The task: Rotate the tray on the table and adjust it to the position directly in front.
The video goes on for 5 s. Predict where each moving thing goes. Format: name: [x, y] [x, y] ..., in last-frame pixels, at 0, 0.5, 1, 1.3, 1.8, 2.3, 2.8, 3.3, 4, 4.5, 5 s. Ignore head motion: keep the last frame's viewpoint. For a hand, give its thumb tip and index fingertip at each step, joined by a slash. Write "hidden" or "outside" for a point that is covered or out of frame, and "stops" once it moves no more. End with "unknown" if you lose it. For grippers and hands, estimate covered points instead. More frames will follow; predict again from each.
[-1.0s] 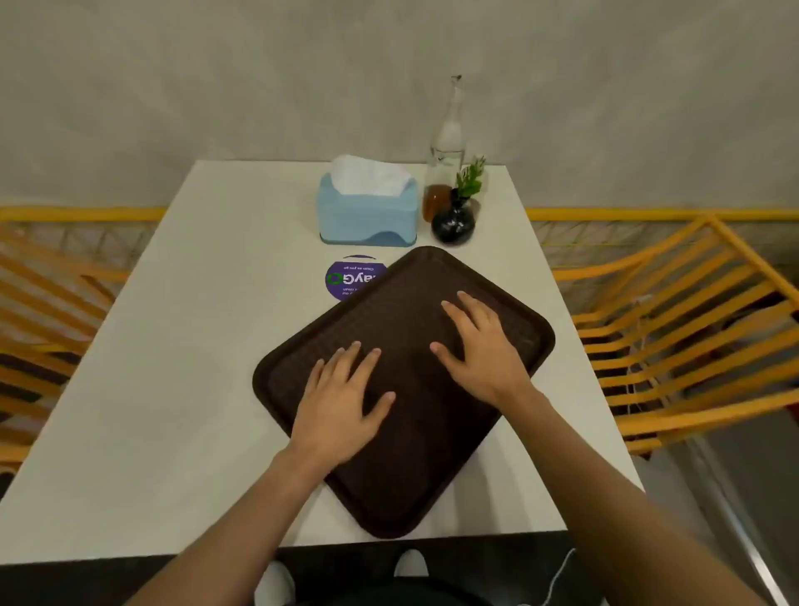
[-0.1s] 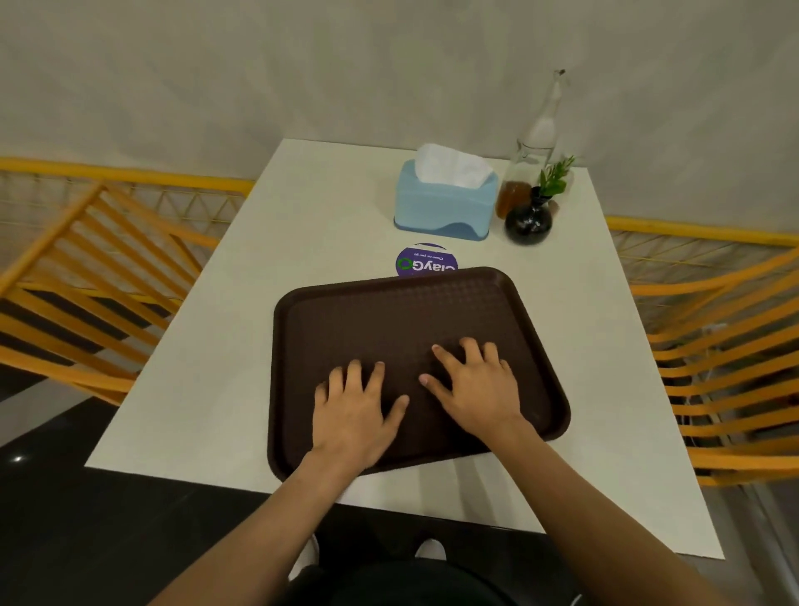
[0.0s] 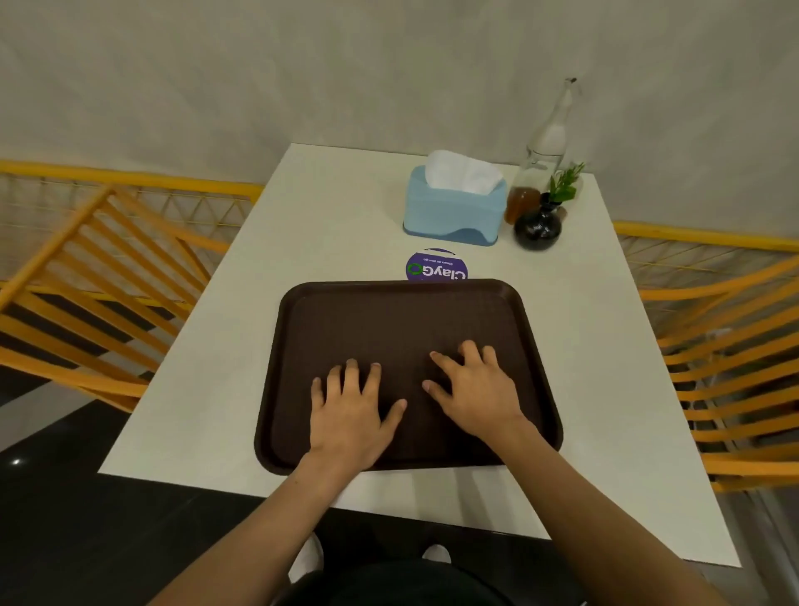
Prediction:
dark brown plastic tray: [406, 367] [351, 362] [316, 352] [305, 352] [290, 347] [295, 337] [281, 292] [288, 296] [287, 307] [284, 311] [293, 274]
left hand: [402, 399]/[374, 363] [333, 383]/[324, 339] [274, 348]/[258, 317] [258, 331]/[238, 296] [227, 369]/[195, 336] [225, 344]/[209, 313] [225, 301]/[208, 268] [237, 315]/[215, 277] [234, 323]/[210, 282] [231, 321]/[212, 283] [297, 236]/[286, 205]
right hand: [427, 380]/[437, 352] [414, 301]/[420, 276] [408, 314]/[412, 293] [399, 334]/[409, 312] [377, 343]/[396, 310] [368, 359]/[402, 329] [341, 319]/[382, 292] [348, 325]/[393, 301] [349, 334]/[394, 308] [346, 331]/[393, 306] [419, 262]/[461, 246]

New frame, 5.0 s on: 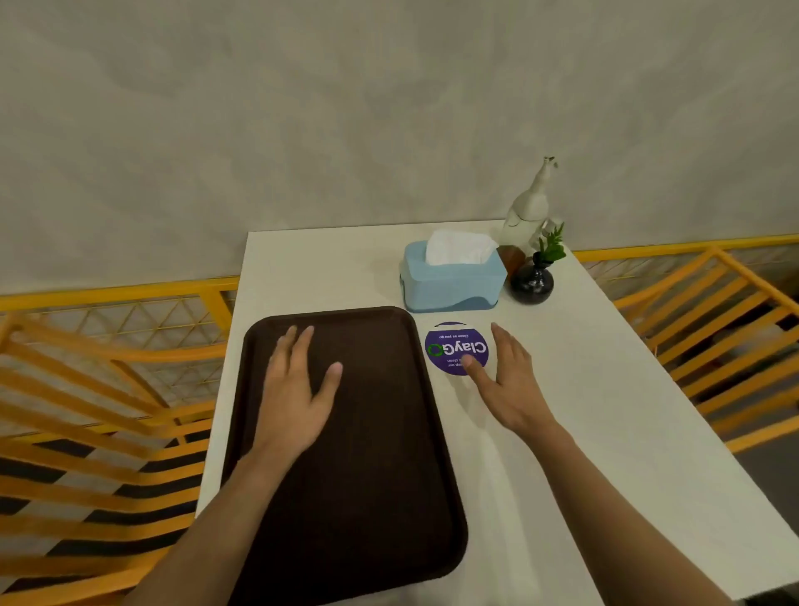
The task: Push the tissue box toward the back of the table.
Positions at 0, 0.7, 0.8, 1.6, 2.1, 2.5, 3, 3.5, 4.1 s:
light blue tissue box: [453, 275] [455, 273] [452, 273] [435, 260] [340, 231] [303, 221] [293, 228] stops
left hand: [337, 362]/[308, 325] [448, 293]/[391, 263] [450, 293]/[393, 262] [428, 277]/[399, 249] [324, 248]/[295, 217] [283, 237]/[255, 208] [274, 241]/[250, 216] [272, 238]/[246, 214] [269, 238]/[242, 215]
right hand: [465, 355]/[492, 326] [478, 288]/[503, 258] [477, 290]/[498, 260] [462, 277]/[481, 248] [365, 244]/[386, 216] [323, 233]/[346, 208] [310, 237]/[332, 216] stops

